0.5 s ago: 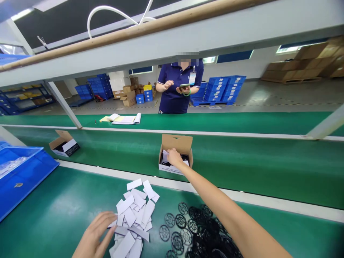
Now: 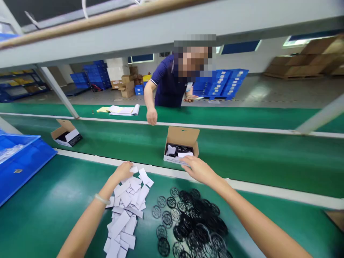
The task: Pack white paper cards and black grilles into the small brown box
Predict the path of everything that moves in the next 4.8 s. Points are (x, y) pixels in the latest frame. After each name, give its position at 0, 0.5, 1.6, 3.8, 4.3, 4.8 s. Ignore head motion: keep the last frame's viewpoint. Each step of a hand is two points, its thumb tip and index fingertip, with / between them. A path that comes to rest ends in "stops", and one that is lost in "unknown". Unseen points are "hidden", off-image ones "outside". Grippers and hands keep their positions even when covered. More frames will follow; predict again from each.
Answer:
white paper card: (134, 170) (126, 171) hidden hidden hidden (130, 150)
right hand: (183, 166)/(178, 162) (202, 196)/(192, 190) outside unknown

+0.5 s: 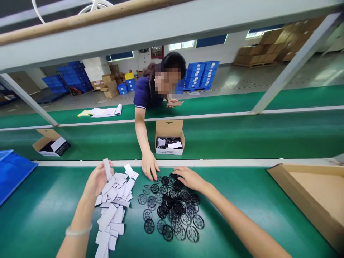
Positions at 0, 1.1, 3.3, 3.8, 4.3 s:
white paper card: (107, 169) hidden hidden hidden (114, 150)
right hand: (180, 179)/(172, 175) outside unknown

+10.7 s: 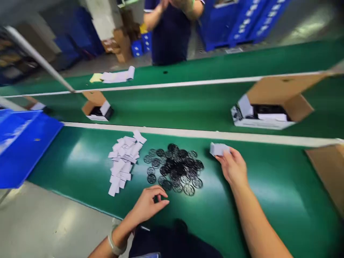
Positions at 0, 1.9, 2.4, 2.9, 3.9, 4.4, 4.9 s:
white wrapped packet: (219, 149) hidden hidden (217, 145) (147, 114) (160, 112) (160, 112)
left hand: (171, 204)/(170, 202) (126, 107)/(123, 107) (135, 106)/(134, 111) (146, 109)/(149, 113) (99, 162)/(103, 159) (144, 136)/(141, 132) (146, 141)/(147, 136)

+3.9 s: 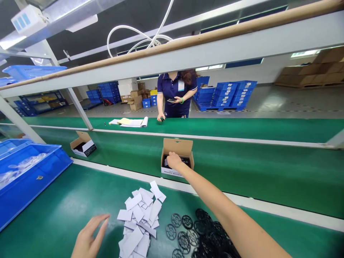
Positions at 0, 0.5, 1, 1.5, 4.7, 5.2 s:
white wrapped packet: (167, 162) (189, 167) (189, 167) (189, 167) hidden hidden
white paper card: hidden hidden (167, 195) outside hidden hidden
left hand: (108, 224)/(111, 219) (162, 188)/(157, 182) (173, 201)/(171, 193) (180, 253)/(183, 251) (135, 150)/(135, 148) (147, 155)/(148, 154)
right hand: (166, 161)/(167, 160) (219, 203)/(211, 199) (235, 213)/(223, 209) (207, 223)/(200, 205) unknown

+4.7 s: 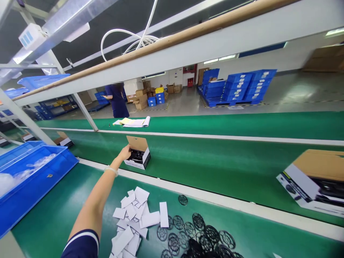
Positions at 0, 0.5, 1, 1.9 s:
white wrapped packet: hidden hidden (241, 201) (160, 160)
left hand: (133, 150)/(134, 148) (145, 155)/(146, 154) (154, 159)/(155, 157) (126, 218)/(132, 208)

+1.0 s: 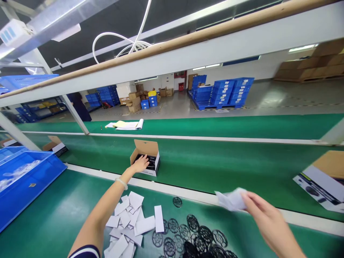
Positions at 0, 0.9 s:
white wrapped packet: (232, 200) (154, 163)
left hand: (149, 162)/(149, 160) (120, 227)/(126, 216)
right hand: (242, 196)/(239, 199) (153, 162)/(155, 160)

